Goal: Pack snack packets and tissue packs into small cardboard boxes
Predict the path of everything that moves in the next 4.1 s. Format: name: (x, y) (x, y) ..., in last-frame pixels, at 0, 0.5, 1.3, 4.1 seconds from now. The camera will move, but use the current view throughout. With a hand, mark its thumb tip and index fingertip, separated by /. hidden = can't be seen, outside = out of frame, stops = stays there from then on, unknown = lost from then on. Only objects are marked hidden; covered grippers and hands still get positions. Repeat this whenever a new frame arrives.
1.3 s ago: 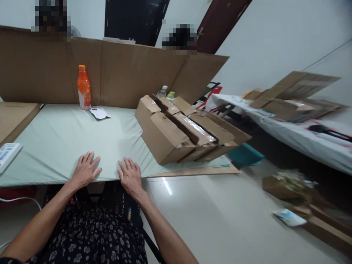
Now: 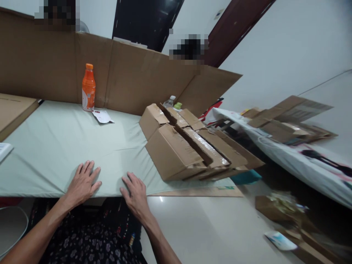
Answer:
small cardboard box: (173, 153) (173, 152) (103, 161) hidden
pink snack packet: hidden hidden (92, 148) (86, 153)
left hand: (98, 181)/(99, 169) (98, 182)/(100, 170) (79, 173)/(71, 139) unknown
right hand: (124, 186)/(122, 177) (182, 158)/(200, 148) (132, 151)/(114, 156) (98, 154)/(95, 161)

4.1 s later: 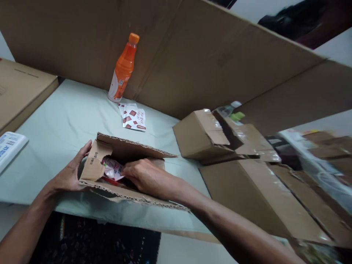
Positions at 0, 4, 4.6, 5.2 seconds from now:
small cardboard box: (202, 136) (202, 136) (205, 134) (163, 192)
pink snack packet: (113, 169) (115, 105) stops
right hand: (130, 175)/(125, 184) (150, 132)/(155, 120) (218, 128)/(209, 125) (240, 243)/(203, 229)

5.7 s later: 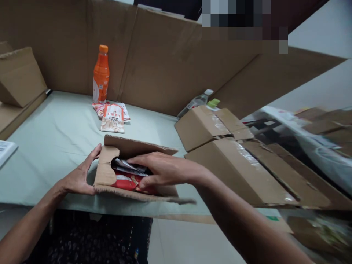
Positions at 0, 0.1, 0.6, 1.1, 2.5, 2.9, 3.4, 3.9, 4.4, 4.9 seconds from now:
small cardboard box: (135, 170) (135, 170) (119, 159) (114, 152) (115, 156) (32, 119) (20, 78) stops
small cardboard box: (242, 170) (242, 170) (242, 170) (242, 170) (242, 170) (242, 170) (242, 170) (224, 165) (154, 169) (134, 175)
bunch of white pouches: (129, 166) (128, 164) (176, 110) (126, 93) (118, 105) stops
red snack packet: (129, 183) (129, 183) (129, 183) (129, 183) (148, 70) (114, 117) (122, 122) stops
bunch of white pouches: hidden hidden hidden hidden hidden hidden hidden hidden (154, 155) (123, 172)
left hand: (102, 190)/(99, 144) (102, 189)/(98, 143) (94, 179)/(87, 138) (90, 177)/(82, 139) (91, 178)/(86, 140) (26, 150)/outside unknown
right hand: (140, 183)/(127, 169) (139, 177)/(129, 172) (178, 117)/(182, 125) (133, 93)/(130, 93) (151, 90)/(147, 85) (119, 130)/(116, 121) (137, 147)/(136, 138) (239, 162)/(264, 154) (177, 178)/(164, 176) (135, 188)/(125, 172)

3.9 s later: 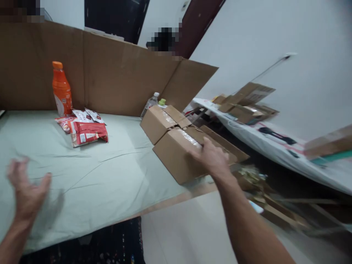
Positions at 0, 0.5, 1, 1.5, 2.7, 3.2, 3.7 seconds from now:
small cardboard box: (180, 154) (129, 177) (110, 187) (105, 185) (62, 161) (13, 110) (13, 110)
bunch of white pouches: hidden (126, 161) (103, 186) (141, 81) (92, 129) stops
left hand: (55, 174)/(33, 155) (87, 199)/(70, 161) (76, 219)/(65, 168) (72, 210)/(57, 167) (34, 182)/outside unknown
right hand: (188, 149)/(200, 140) (144, 178)/(135, 179) (113, 199)/(102, 185) (126, 109)/(125, 118) (104, 138)/(101, 132) (162, 131)/(162, 125) (160, 123)/(160, 125)

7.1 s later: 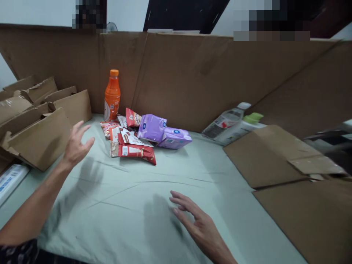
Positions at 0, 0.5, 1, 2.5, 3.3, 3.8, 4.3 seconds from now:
small cardboard box: (311, 216) (311, 216) outside outside outside (132, 258) (77, 112)
bunch of white pouches: hidden hidden hidden outside (163, 182) stops
red snack packet: hidden hidden hidden outside (181, 239) (159, 153) (159, 153)
left hand: (92, 137)/(89, 126) (103, 108)/(96, 106) (121, 173)/(120, 152) outside/(132, 189) outside/(126, 190) outside/(94, 187) (86, 130)/(87, 123)
right hand: (174, 208)/(168, 201) (283, 235)/(274, 220) outside outside (215, 261)/outside (180, 193)/(172, 185) (173, 208)/(168, 203)

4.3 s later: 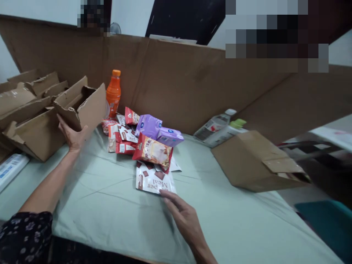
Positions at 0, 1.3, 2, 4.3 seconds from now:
small cardboard box: (256, 161) hidden outside (86, 165)
long clear and red snack pack: hidden hidden (187, 250) (122, 142)
left hand: (89, 124)/(89, 119) (110, 164)/(107, 150) (135, 251)/(146, 179) (66, 187)/(56, 154)

